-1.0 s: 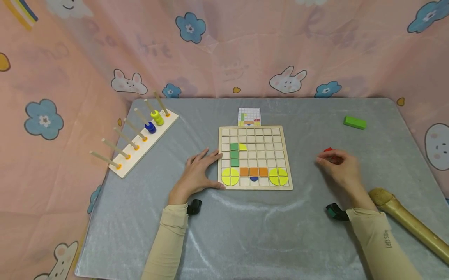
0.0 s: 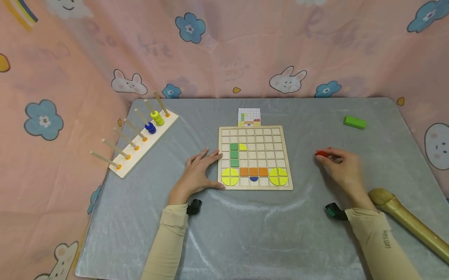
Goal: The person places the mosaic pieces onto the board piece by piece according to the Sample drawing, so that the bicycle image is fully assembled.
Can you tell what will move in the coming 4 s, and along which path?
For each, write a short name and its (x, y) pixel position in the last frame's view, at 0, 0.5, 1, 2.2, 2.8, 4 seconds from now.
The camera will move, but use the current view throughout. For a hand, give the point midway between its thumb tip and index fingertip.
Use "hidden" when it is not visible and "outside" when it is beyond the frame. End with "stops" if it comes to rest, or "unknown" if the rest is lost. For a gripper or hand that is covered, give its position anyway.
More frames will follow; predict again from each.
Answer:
red square mosaic piece: (321, 154) (291, 159) (281, 162) stops
right hand: (323, 154) (297, 158) (288, 159) (326, 146) (332, 150) unknown

